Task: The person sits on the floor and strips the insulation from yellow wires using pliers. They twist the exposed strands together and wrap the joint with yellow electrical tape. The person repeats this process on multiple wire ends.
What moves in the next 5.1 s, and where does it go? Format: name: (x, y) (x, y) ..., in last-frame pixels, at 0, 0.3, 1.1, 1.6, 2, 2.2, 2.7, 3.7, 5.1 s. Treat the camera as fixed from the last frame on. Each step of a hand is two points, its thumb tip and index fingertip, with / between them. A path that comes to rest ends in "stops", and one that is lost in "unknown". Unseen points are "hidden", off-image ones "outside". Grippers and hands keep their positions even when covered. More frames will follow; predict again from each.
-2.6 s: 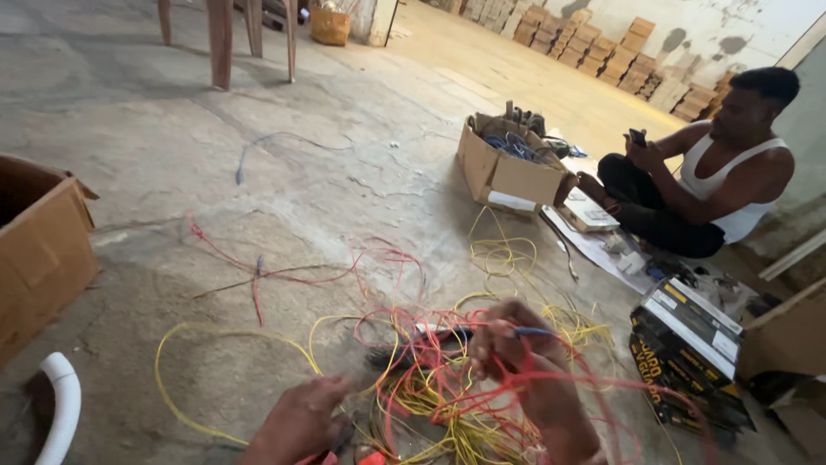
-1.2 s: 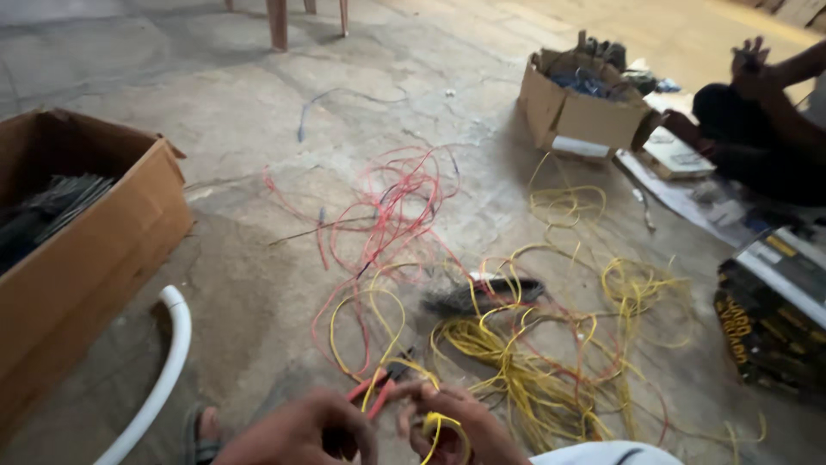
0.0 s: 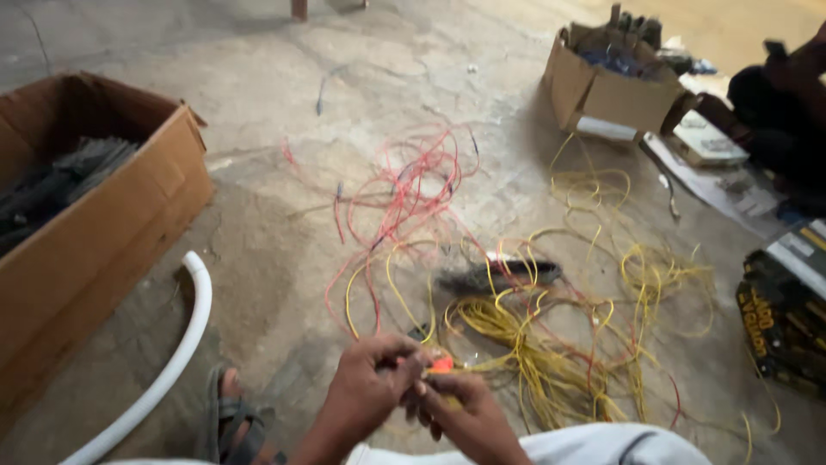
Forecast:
yellow electrical tape roll: (472, 387) (476, 380) (463, 394) (465, 388) (461, 386) (459, 385) (453, 383) hidden hidden
left hand: (419, 356)/(426, 361) (416, 358)/(412, 367) (395, 392)/(406, 403) (402, 414)/(409, 393) (396, 366)/(386, 372) (395, 368)/(380, 365) (391, 364)/(387, 354) (402, 381)/(406, 369) (390, 375)/(398, 374)
right hand: (422, 387)/(411, 390) (438, 374)/(444, 334) (424, 378)/(430, 369) (424, 382)/(435, 383) (426, 377)/(425, 397) (421, 372)/(420, 385) (422, 365)/(429, 369) (424, 375)/(432, 373) (442, 366)/(451, 387)

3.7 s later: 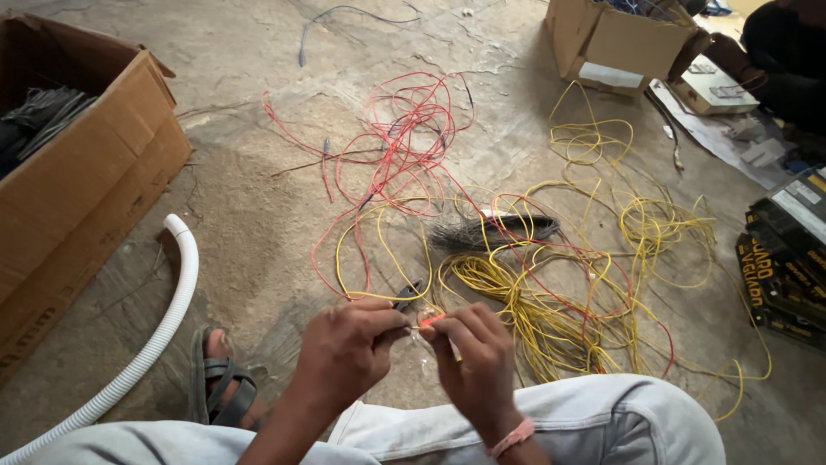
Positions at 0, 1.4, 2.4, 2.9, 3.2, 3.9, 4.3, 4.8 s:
long yellow wire: (536, 304) (525, 303) (533, 301) (525, 295) (537, 303) (527, 304) (534, 303) (514, 284)
left hand: (400, 334)/(404, 323) (388, 329)/(396, 328) (372, 305)/(367, 301) (384, 314)/(383, 312) (380, 311)/(383, 308) (386, 316)/(391, 319) (404, 329)/(394, 334) (459, 403)/(454, 395)
right hand: (422, 328)/(431, 327) (442, 321)/(451, 342) (436, 321)/(436, 343) (422, 324)/(429, 320) (426, 326)/(419, 341) (440, 316)/(440, 311) (450, 324)/(452, 340) (479, 238)/(488, 213)

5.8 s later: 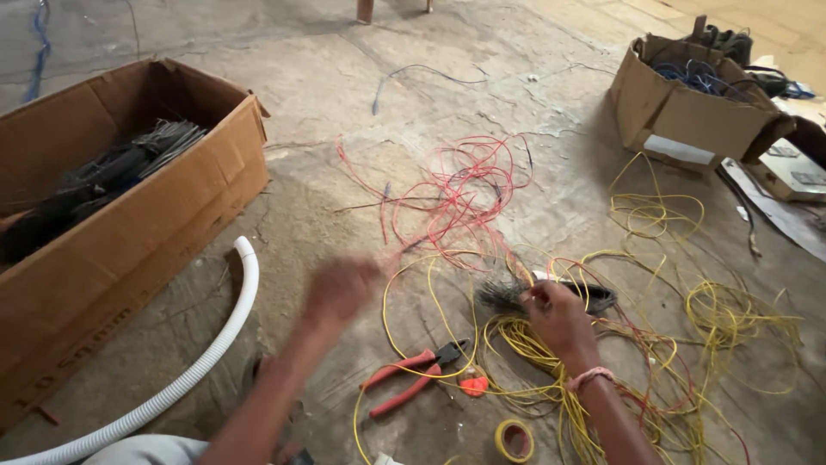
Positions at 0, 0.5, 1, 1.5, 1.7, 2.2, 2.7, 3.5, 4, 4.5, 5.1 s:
tangled red wire: (458, 196) (425, 204) (422, 180) (370, 68) (357, 101) (335, 107) (317, 143) (365, 138) (390, 165) (382, 191) (393, 174)
left hand: (375, 268)/(375, 266) (317, 274)/(309, 252) (373, 282)/(381, 236) (384, 148)/(376, 67) (460, 300)/(490, 221) (274, 239)/(287, 230) (395, 322)/(401, 266) (362, 95)/(366, 67) (427, 324)/(432, 319) (381, 151)/(397, 125) (375, 139)/(380, 133)
right hand: (522, 295)/(533, 290) (547, 282)/(550, 285) (605, 278)/(607, 282) (600, 316)/(603, 317) (538, 297)/(542, 291) (477, 280)/(497, 287) (440, 315)/(453, 321) (531, 277)/(532, 282) (467, 353)/(459, 335) (510, 295)/(509, 295) (509, 321)/(502, 313)

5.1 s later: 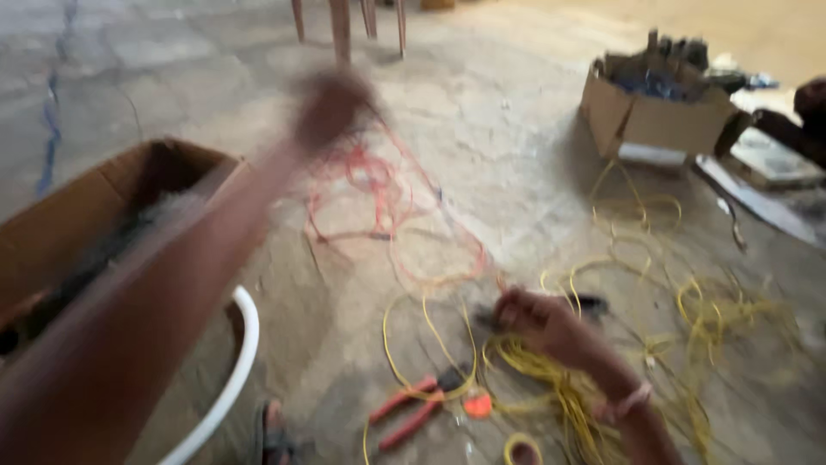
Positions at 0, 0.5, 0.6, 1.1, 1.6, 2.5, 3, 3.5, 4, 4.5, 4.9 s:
tangled red wire: (374, 196) (384, 196) (380, 192) (387, 183) (362, 188) stops
long yellow wire: (561, 375) (631, 377) (627, 373) (588, 342) (581, 344) (567, 346) (592, 357) (584, 356) (549, 358) (538, 375) (531, 378)
left hand: (362, 166)/(366, 161) (446, 351)/(458, 307) (450, 324)/(456, 314) (391, 183)/(407, 170) (402, 208)/(413, 193) (356, 172)/(381, 144) (441, 324)/(469, 269) (411, 275)/(407, 275) (407, 319)/(418, 304) (422, 349)/(435, 338) (422, 354)/(434, 352)
right hand: (503, 322)/(496, 316) (466, 320)/(463, 312) (463, 321)/(463, 316) (510, 285)/(518, 288) (489, 305)/(507, 329) (497, 318)/(509, 327) (467, 330)/(478, 323) (484, 315)/(482, 313) (479, 331)/(477, 319) (463, 341)/(462, 329) (464, 342)/(462, 333)

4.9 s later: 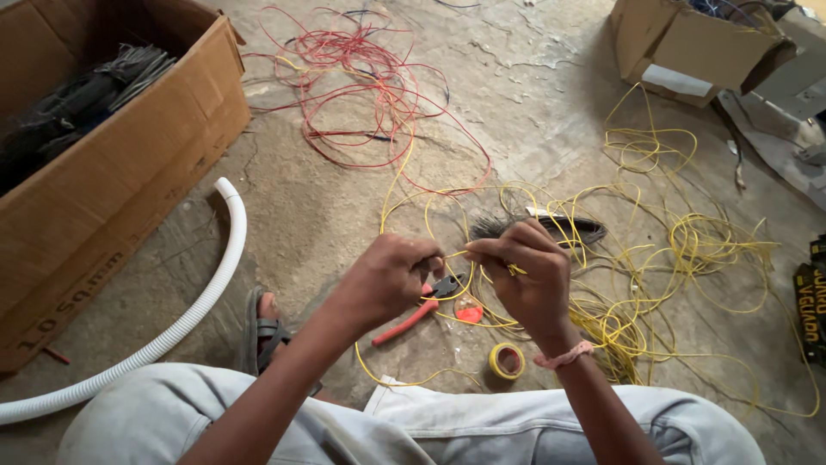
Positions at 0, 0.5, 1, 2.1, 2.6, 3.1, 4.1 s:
red-handled pliers: (421, 306) (421, 306) (421, 306) (415, 287) (427, 284) (479, 285) (468, 326)
long yellow wire: (561, 284) (555, 280) (549, 278) (534, 293) (533, 287) (538, 293) (561, 299)
left hand: (426, 265)/(438, 264) (445, 267)/(443, 288) (443, 257)/(440, 267) (417, 255)/(407, 270) (403, 224)/(405, 245) (389, 210)/(396, 229) (400, 246)/(408, 260)
right hand: (472, 256)/(472, 246) (473, 257)/(475, 242) (485, 247)/(487, 241) (385, 293)/(400, 292) (439, 284)/(431, 297) (461, 319)/(460, 326) (460, 351)/(445, 339)

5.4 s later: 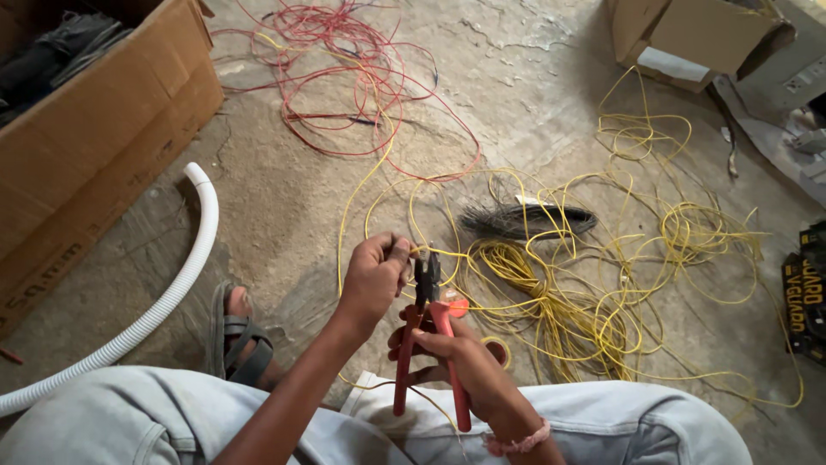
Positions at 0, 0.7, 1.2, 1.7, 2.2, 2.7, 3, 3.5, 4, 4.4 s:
red-handled pliers: (430, 320) (424, 319) (440, 305) (453, 292) (453, 296) (444, 305) stops
left hand: (405, 242)/(413, 260) (399, 233)/(404, 252) (418, 244)/(421, 261) (429, 249)/(426, 266) (427, 250)/(420, 255) (416, 243)/(408, 249) (423, 252)/(416, 256) (425, 260)/(419, 259) (420, 268)/(416, 263) (411, 253)/(405, 255)
right hand: (419, 331)/(403, 318) (412, 333)/(401, 313) (429, 320)/(424, 303) (438, 314)/(434, 312) (431, 309)/(435, 319) (428, 310)/(417, 323) (427, 311)/(415, 311) (427, 320)/(423, 316) (419, 317)/(430, 323) (427, 318)/(424, 327)

